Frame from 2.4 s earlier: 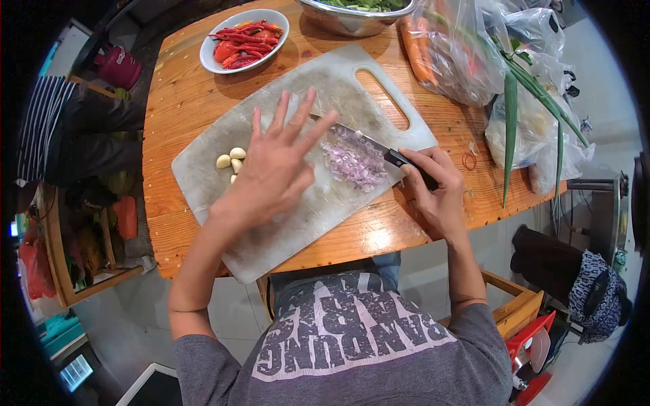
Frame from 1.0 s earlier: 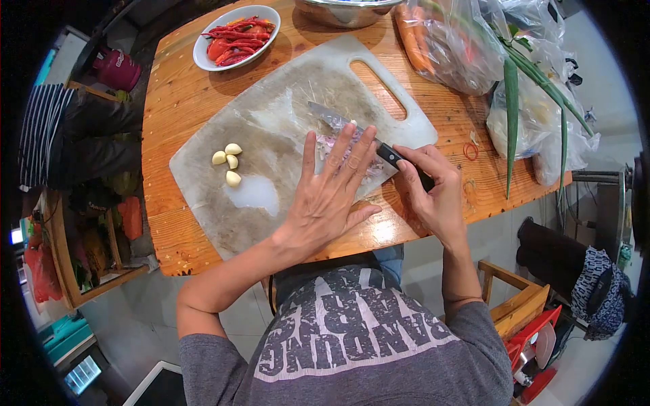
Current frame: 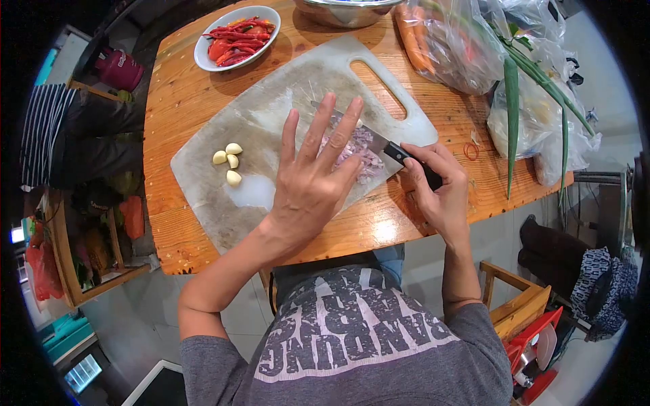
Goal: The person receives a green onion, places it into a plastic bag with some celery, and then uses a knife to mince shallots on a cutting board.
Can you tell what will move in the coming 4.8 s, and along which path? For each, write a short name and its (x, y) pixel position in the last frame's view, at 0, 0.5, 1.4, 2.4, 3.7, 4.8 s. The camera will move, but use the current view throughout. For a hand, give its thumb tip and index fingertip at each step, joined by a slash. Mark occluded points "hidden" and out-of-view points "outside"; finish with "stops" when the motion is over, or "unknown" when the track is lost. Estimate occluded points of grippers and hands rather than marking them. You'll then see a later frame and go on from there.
black-handled kitchen knife: (376, 141) (379, 144) (374, 148) (423, 159) (377, 170) (401, 136)
left hand: (350, 172)/(355, 157) (344, 161)/(356, 151) (353, 193)/(378, 139) (343, 196)/(349, 133) (343, 200)/(382, 161) (340, 167)/(347, 156)
right hand: (408, 161)/(406, 144) (411, 165)/(410, 149) (408, 168)/(406, 152) (451, 190)/(453, 168) (408, 196)/(407, 182) (436, 171)/(425, 155)

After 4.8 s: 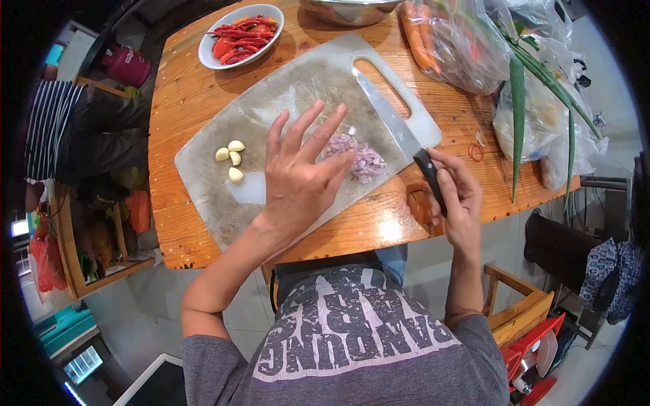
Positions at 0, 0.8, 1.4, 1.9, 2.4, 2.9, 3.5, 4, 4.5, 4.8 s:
black-handled kitchen knife: (404, 136) (373, 142) (365, 155) (407, 147) (411, 187) (388, 165) (384, 153) (366, 104) (393, 115) (385, 115)
left hand: (342, 166)/(349, 155) (346, 171)/(373, 151) (340, 155)/(368, 138) (325, 157)/(320, 151) (320, 145)/(329, 140) (340, 142)/(336, 133) (332, 128)/(336, 118) (278, 125)/(294, 111) (335, 222)/(315, 180) (323, 224)/(305, 183)
right hand: (439, 172)/(429, 156) (413, 164)/(382, 157) (410, 173)/(377, 167) (431, 187)/(422, 160) (446, 191)/(436, 173) (427, 168)/(414, 153) (427, 153)/(413, 137) (406, 109)/(391, 95) (430, 117)/(414, 102) (420, 118)/(404, 104)

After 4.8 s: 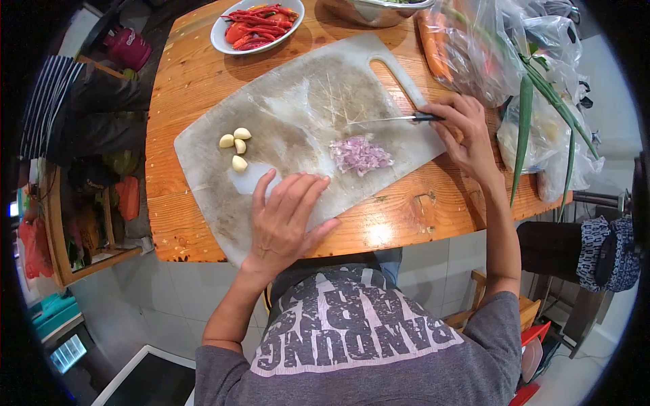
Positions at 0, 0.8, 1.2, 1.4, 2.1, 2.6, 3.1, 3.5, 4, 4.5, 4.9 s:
black-handled kitchen knife: (402, 118) (384, 101) (390, 115) (406, 134) (421, 169) (395, 146) (396, 145) (414, 157) (377, 171) (387, 163) (374, 154)
white plastic cutting board: (310, 146) (298, 143) (298, 143) (313, 144) (323, 136) stops
pile of minced purple shallots: (361, 155) (361, 155) (361, 155) (361, 155) (361, 155) (361, 149) (359, 143) (364, 140) stops
left hand: (333, 222)/(321, 179) (305, 205)/(295, 165) (297, 198)/(293, 160) (303, 191)/(305, 157) (297, 184)/(305, 164) (299, 183)/(306, 161) (294, 181)/(303, 157) (293, 181)/(301, 157) (271, 167)/(280, 145) (287, 157)/(304, 127) (315, 167)/(332, 121)
right hand: (435, 125)/(422, 109) (420, 100)/(408, 88) (421, 127)/(412, 110) (436, 147)/(428, 132) (451, 162)/(438, 150) (430, 140)/(417, 126) (434, 145)/(422, 130) (447, 154)/(435, 141) (424, 181)/(415, 160) (422, 186)/(423, 164) (409, 181)/(402, 156)

